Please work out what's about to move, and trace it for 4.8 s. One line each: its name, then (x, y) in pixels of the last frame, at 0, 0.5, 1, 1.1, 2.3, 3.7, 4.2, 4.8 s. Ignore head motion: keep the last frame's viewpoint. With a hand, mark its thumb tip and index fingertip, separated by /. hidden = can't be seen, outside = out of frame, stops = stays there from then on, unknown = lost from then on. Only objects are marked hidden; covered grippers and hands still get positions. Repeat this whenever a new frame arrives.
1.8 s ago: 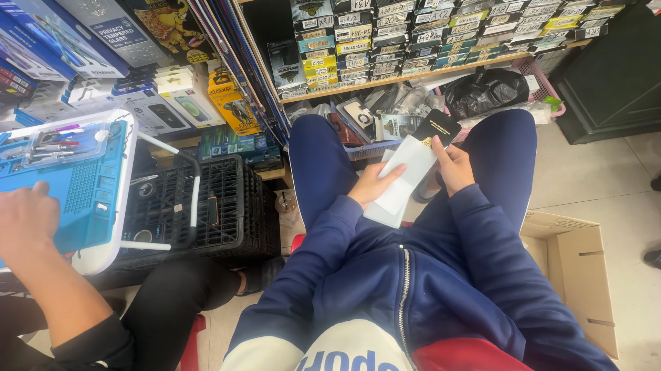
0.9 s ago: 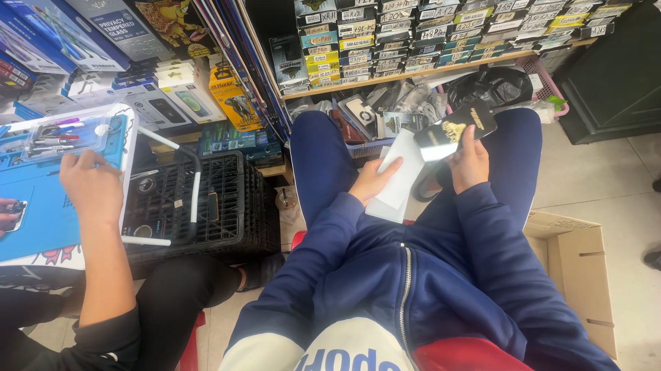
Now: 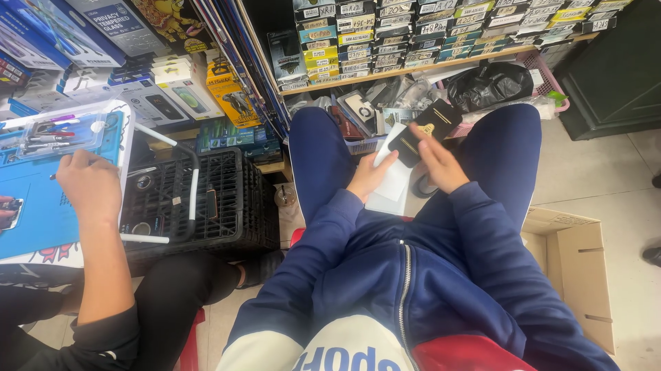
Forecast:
black screen protector with gold logo: (426, 132) (429, 141) (428, 135) (429, 135) (419, 130) (410, 121) (427, 140) (428, 140)
left hand: (404, 151)/(400, 161) (408, 156)/(405, 166) (403, 153)/(401, 165) (404, 153)/(402, 165) (395, 148)/(395, 159) (391, 144)/(391, 156) (405, 153)/(402, 166) (404, 154)/(402, 166)
right hand: (422, 141)/(411, 124) (454, 128)/(461, 106) (408, 151)/(396, 145) (423, 140)/(417, 125) (413, 147)/(405, 131) (417, 148)/(402, 150) (440, 133)/(448, 111) (436, 133)/(434, 117)

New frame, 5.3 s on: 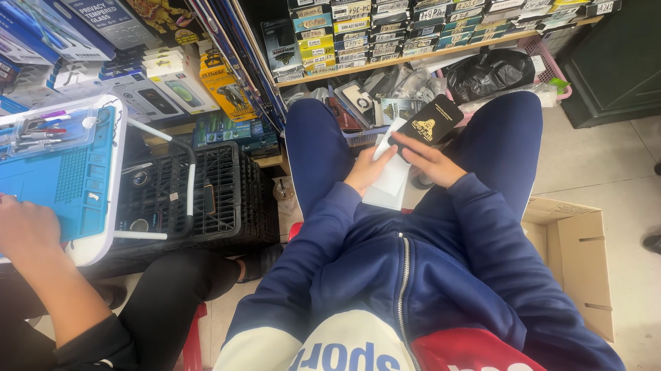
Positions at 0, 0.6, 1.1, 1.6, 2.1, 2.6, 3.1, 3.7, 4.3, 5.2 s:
black screen protector with gold logo: (426, 127) (426, 132) (426, 127) (420, 122) (416, 122) (408, 112) (424, 129) (426, 133) (427, 127) (423, 126)
left hand: (401, 145)/(399, 157) (403, 147)/(401, 159) (402, 145)/(400, 157) (397, 140)/(396, 152) (394, 141)/(393, 152) (388, 135)/(389, 148) (400, 145)/(398, 156) stops
right hand: (403, 151)/(394, 136) (438, 122)/(451, 96) (420, 129)/(413, 114) (400, 149)/(390, 138) (437, 123)/(443, 99) (406, 147)/(393, 148) (437, 123)/(444, 100) (447, 120)/(454, 98) (408, 143)/(396, 134) (437, 121)/(436, 104)

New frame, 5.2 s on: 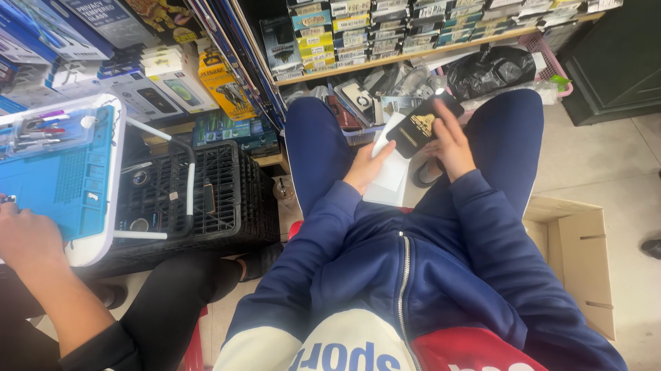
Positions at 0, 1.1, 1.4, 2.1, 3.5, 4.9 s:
black screen protector with gold logo: (423, 124) (423, 124) (410, 113) (425, 127) (427, 130) (419, 121)
right hand: (437, 119)/(437, 102) (448, 119)/(458, 97) (404, 153)/(391, 144) (448, 118)/(462, 95) (429, 127)/(425, 108) (417, 133)/(404, 126)

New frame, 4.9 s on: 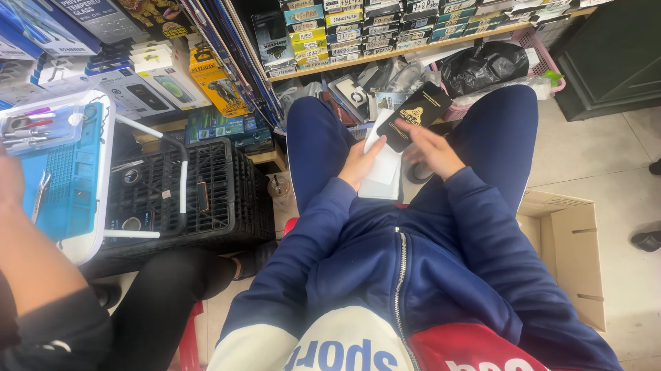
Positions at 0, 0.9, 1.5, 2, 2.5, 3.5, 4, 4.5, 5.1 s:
black screen protector with gold logo: (413, 116) (404, 108) (418, 121) (421, 127) (421, 123) (428, 120) (430, 120) (434, 111) (417, 125)
white protective sleeve: (382, 160) (379, 156) (384, 162) (385, 165) (384, 163) (390, 161) (385, 165) (390, 167) (393, 170)
left hand: (388, 136)/(387, 149) (384, 133)/(385, 146) (393, 138)/(391, 150) (396, 142)/(394, 154) (393, 139)/(393, 152) (398, 139)/(398, 149) (391, 139)/(389, 143) (397, 140)/(395, 145) (400, 142)/(398, 145)
right hand: (411, 128)/(399, 122) (406, 133)/(391, 135) (399, 139)/(394, 120) (443, 115)/(452, 93) (395, 146)/(385, 135) (433, 117)/(432, 112) (441, 115)/(438, 113) (444, 110)/(441, 106) (441, 114)/(443, 99)

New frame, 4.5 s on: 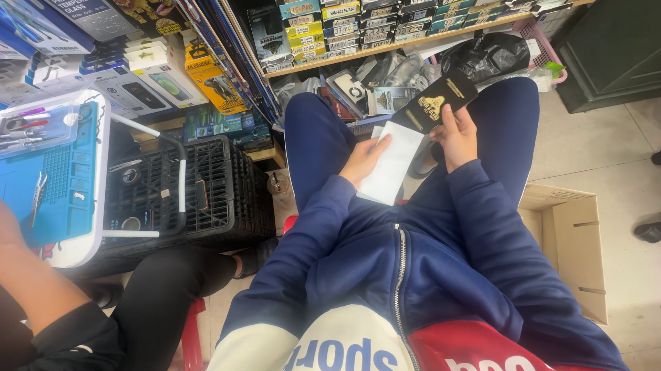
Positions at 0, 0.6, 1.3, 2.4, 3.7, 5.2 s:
black screen protector with gold logo: (435, 105) (418, 120) hidden hidden hidden hidden
white protective sleeve: (390, 163) (393, 166) (389, 161) (532, 279) hidden hidden
stack of white sleeves: (378, 170) (379, 170) (378, 165) (382, 165) (388, 156) (389, 164)
left hand: (397, 136)/(395, 141) (400, 138)/(399, 141) (395, 131)/(394, 135) (380, 137)/(396, 146) (394, 136)/(385, 116) (398, 140)/(398, 147)
right hand: (445, 105)/(442, 100) (441, 109)/(444, 93) (408, 133)/(406, 127) (562, 283)/(562, 282) (412, 130)/(413, 118) (455, 106)/(448, 113)

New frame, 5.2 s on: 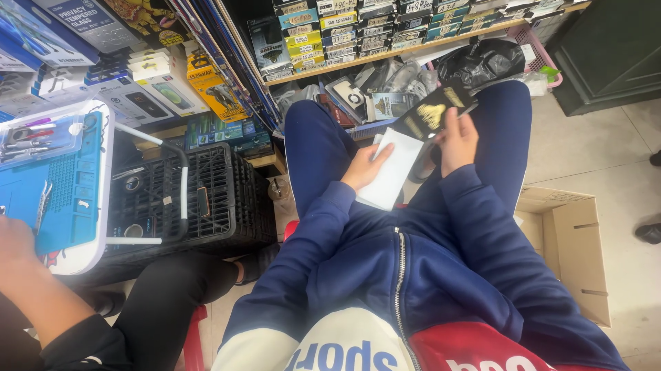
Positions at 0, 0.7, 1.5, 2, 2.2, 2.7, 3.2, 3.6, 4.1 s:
black screen protector with gold logo: (434, 112) (416, 124) (417, 125) (416, 127) (413, 121) (414, 123) (393, 106) (414, 123) (413, 121)
left hand: (396, 145)/(396, 152) (389, 142)/(391, 153) (389, 142)/(393, 151) (390, 144)/(393, 153) (388, 140)/(392, 150) (389, 140)/(392, 151) (375, 131)/(382, 145) (390, 141)/(393, 154) (388, 139)/(393, 150)
right hand: (451, 112)/(444, 119) (433, 121)/(451, 98) (417, 124)/(415, 102) (434, 115)/(445, 89) (401, 133)/(397, 117) (434, 116)/(450, 94) (393, 145)/(379, 145) (442, 112)/(451, 92) (401, 134)/(387, 123)

